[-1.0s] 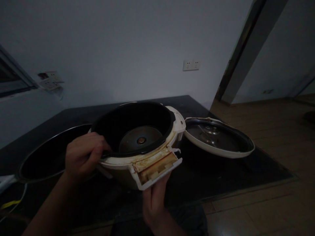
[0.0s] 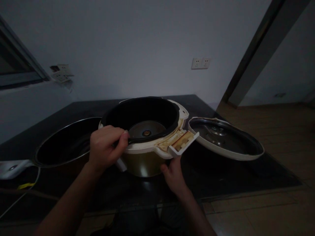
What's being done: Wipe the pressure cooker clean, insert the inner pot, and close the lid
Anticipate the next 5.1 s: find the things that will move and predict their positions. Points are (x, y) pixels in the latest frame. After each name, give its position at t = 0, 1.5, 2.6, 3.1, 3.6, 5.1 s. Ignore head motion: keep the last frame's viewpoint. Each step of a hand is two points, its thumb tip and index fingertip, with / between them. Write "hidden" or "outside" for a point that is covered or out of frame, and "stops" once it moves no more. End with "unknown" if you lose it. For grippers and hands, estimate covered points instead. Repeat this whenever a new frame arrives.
gold and white pressure cooker base: (144, 136) (145, 127) (149, 125) stops
dark cloth with white edge: hidden (178, 144) (176, 137) (178, 137) hidden (214, 173)
left hand: (126, 132)/(128, 142) (176, 120)/(168, 128) (152, 118)/(147, 128) (157, 116)/(153, 125) (156, 118)/(152, 126) (210, 176)/(213, 168)
right hand: (157, 164)/(172, 139) (158, 163)/(172, 147) (171, 148)/(178, 134) (171, 145)/(179, 135) unknown

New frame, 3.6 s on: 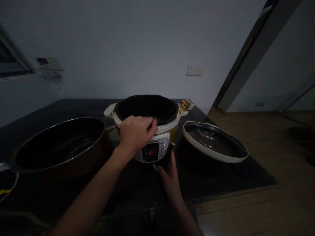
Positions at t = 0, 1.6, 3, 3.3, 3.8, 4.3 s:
copper-colored inner pot: (63, 149) (63, 149) (63, 149) (75, 149) (75, 149) (39, 143)
left hand: (154, 121)/(150, 129) (203, 178)/(205, 170) (2, 155)/(17, 147) (20, 146)/(18, 139) (21, 146)/(24, 139) outside

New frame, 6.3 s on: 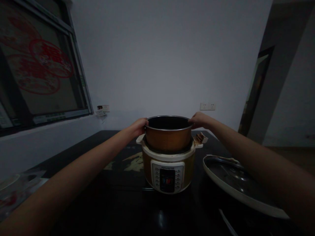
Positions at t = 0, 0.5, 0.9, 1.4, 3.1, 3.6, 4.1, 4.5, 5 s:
copper-colored inner pot: (168, 132) (169, 137) (169, 140) (169, 140) (164, 140) stops
white and brown cooker lid: (240, 184) (240, 184) (240, 184) (240, 184) (240, 184) (240, 184) (248, 181) (244, 178) (251, 176)
left hand: (152, 119)/(153, 121) (153, 129)/(154, 130) (153, 136)/(153, 135) (152, 136)/(152, 135) (137, 124)/(139, 124) (203, 174)/(220, 173) (241, 202)/(259, 191) (242, 195)/(260, 194) (246, 192)/(267, 190)
right hand: (185, 122)/(187, 124) (186, 130)/(188, 128) (186, 136)/(188, 133) (184, 136)/(186, 133) (191, 129)/(182, 136) (286, 232)/(260, 227) unknown

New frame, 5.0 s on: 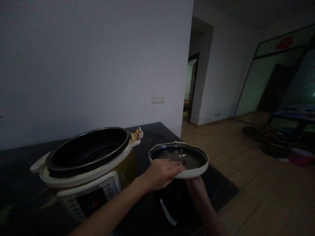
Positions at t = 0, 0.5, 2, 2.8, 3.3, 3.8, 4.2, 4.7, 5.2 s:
white and brown cooker lid: (179, 160) (186, 137) (97, 134) (97, 146) (98, 147) (99, 150) stops
left hand: (174, 176)/(186, 169) (173, 169)/(167, 139) (24, 148)/(43, 139) (23, 149)/(46, 137) (26, 148)/(48, 138) (38, 149)/(53, 138) (39, 149)/(56, 140) stops
right hand: (184, 170)/(183, 166) (195, 158)/(207, 146) (76, 114)/(81, 111) (76, 130)/(80, 125) (81, 129)/(87, 127) (79, 131)/(87, 127) (71, 130)/(89, 125) (77, 131)/(89, 128) (77, 131)/(85, 128)

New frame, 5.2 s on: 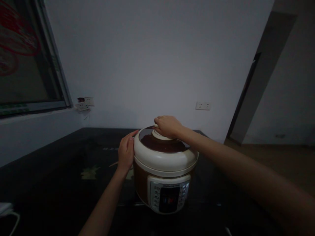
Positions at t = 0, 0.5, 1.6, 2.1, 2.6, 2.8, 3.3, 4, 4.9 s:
gold and white pressure cooker base: (164, 184) (164, 184) (160, 187) (160, 185) (165, 183) (171, 183) (191, 182) (209, 175) (212, 168)
white and brown cooker lid: (166, 148) (166, 149) (163, 148) (161, 147) (162, 146) (169, 146) (190, 145) (209, 141) (210, 138)
left hand: (132, 136)/(138, 132) (132, 136)/(138, 132) (132, 140)/(132, 135) unknown
right hand: (154, 127)/(156, 125) (154, 128)/(155, 126) (218, 132)/(224, 124) (199, 139)/(193, 138) (200, 138)/(194, 138) (205, 137)/(198, 139) (224, 139)/(215, 139) (237, 136)/(232, 136) unknown

